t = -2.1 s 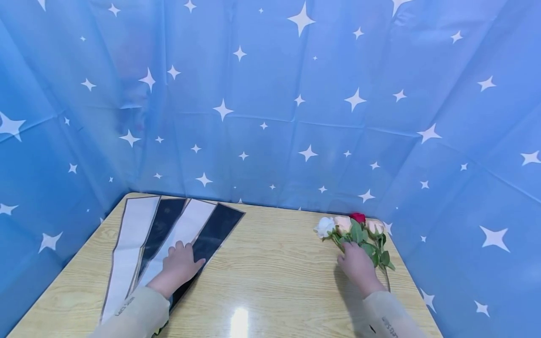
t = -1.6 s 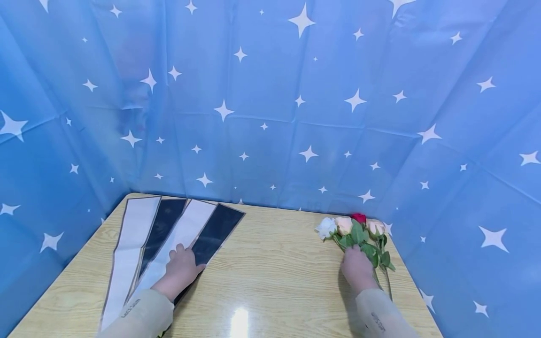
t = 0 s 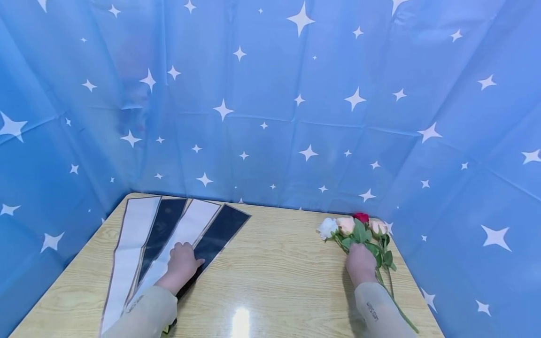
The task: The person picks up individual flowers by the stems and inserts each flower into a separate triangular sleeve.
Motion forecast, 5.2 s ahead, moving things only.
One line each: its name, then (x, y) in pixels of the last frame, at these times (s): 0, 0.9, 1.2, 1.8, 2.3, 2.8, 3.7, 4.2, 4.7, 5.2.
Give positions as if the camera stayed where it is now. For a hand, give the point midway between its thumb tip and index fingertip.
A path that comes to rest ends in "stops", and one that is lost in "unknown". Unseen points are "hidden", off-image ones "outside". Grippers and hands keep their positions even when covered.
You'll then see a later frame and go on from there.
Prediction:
white rose with green stem: (336, 239) (330, 238) (327, 235) (327, 214) (342, 204) (346, 210) (345, 209) (346, 210) (346, 211) (341, 209)
black triangular flower sleeve: (206, 251) (203, 255) (202, 256) (200, 257) (200, 252) (212, 246) (216, 227) (217, 215) (219, 217) (228, 227)
left hand: (203, 260) (201, 246) (202, 238) (206, 234) (206, 216) (206, 211) (210, 195) (212, 195) (222, 198) (235, 206)
right hand: (361, 254) (354, 254) (349, 248) (344, 227) (348, 214) (350, 216) (349, 215) stops

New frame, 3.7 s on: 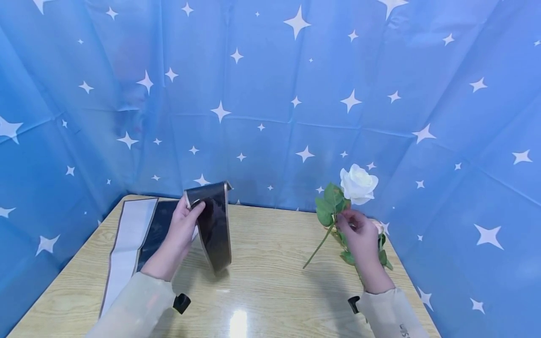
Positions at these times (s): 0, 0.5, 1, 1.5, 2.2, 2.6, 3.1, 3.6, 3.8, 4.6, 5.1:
white rose with green stem: (341, 208) (342, 209) (342, 211) (337, 210) (352, 188) (385, 184) (416, 183) (421, 181) (414, 181) (378, 181) (365, 177)
black triangular flower sleeve: (214, 228) (215, 216) (217, 217) (225, 228) (234, 238) (236, 242) (236, 242) (239, 245) (241, 246) (247, 246) (251, 247)
left hand: (207, 196) (210, 196) (220, 199) (232, 206) (241, 218) (244, 221) (243, 223) (248, 227) (250, 231) (256, 236) (259, 238)
right hand: (346, 215) (346, 217) (345, 218) (342, 217) (351, 197) (380, 192) (408, 186) (408, 184) (400, 185) (368, 189) (357, 187)

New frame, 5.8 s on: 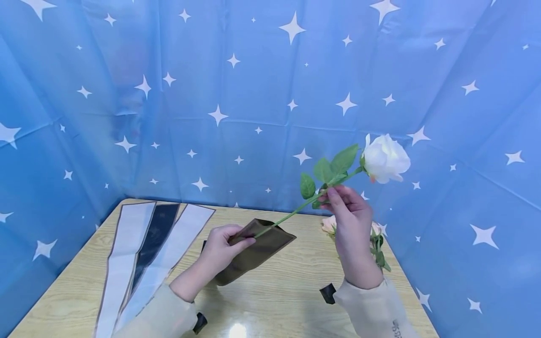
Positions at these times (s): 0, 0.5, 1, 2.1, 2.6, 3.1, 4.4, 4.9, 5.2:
white rose with green stem: (341, 180) (337, 180) (325, 185) (306, 191) (308, 190) (300, 195) (290, 198) stops
right hand: (336, 190) (343, 183) (332, 187) (315, 193) (321, 187) (312, 193) (305, 198) stops

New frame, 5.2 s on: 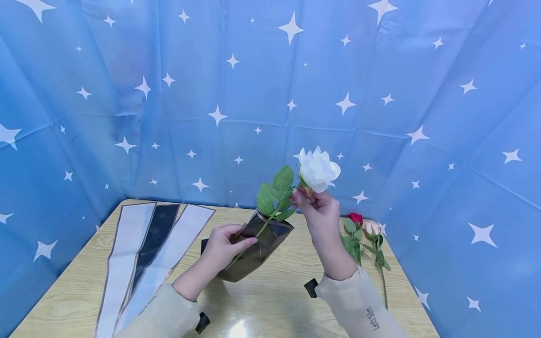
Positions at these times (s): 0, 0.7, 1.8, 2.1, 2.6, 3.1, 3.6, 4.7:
white rose with green stem: (289, 197) (289, 198) (290, 199) (289, 200) (282, 203) (274, 209) (271, 212) (265, 214)
left hand: (260, 242) (263, 242) (261, 236) (261, 235) (260, 233) (259, 233) (260, 233) (253, 231)
right hand: (302, 194) (304, 195) (306, 197) (304, 198) (298, 200) (288, 205) (289, 204) (317, 184)

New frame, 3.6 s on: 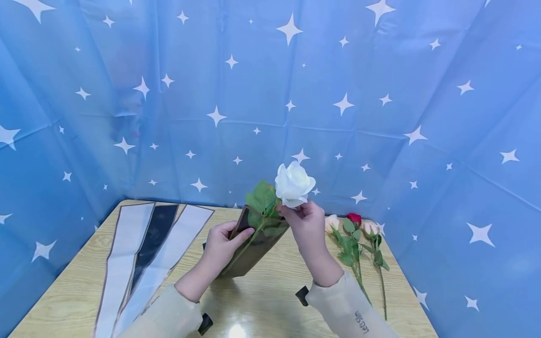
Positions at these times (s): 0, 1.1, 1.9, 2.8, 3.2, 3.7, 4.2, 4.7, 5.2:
white rose with green stem: (270, 212) (264, 214) (261, 224) (255, 224) (253, 225) (252, 226) (253, 228) (250, 230) (248, 231)
black triangular flower sleeve: (249, 248) (245, 249) (242, 252) (240, 255) (239, 256) (239, 256) (239, 259) stops
left hand: (258, 233) (252, 231) (251, 226) (254, 222) (253, 223) (253, 221) (253, 221) (251, 218) (249, 217)
right hand: (288, 204) (315, 184) (305, 199) (277, 196) (273, 196) (274, 199) (277, 197) (275, 201) (271, 204)

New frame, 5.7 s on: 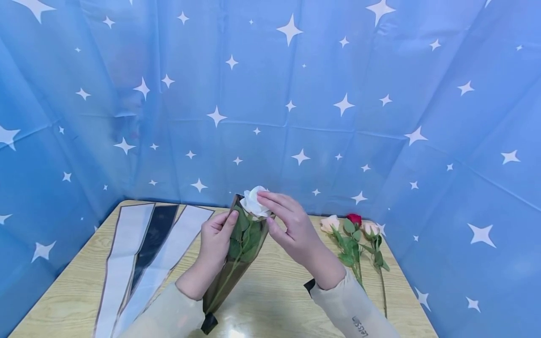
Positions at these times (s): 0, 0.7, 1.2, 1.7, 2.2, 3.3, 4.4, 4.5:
white rose with green stem: (247, 233) (244, 236) (241, 235) (240, 236) (240, 239) (262, 218) (295, 206) (297, 207)
black triangular flower sleeve: (235, 261) (233, 261) (230, 260) (229, 259) (229, 258) (250, 240) (276, 238) (278, 239)
left hand: (246, 214) (243, 207) (242, 203) (242, 201) (243, 200) (254, 219) (258, 279) (255, 285)
right hand: (269, 209) (265, 216) (264, 213) (263, 212) (271, 207) (291, 206) (324, 194) (324, 195)

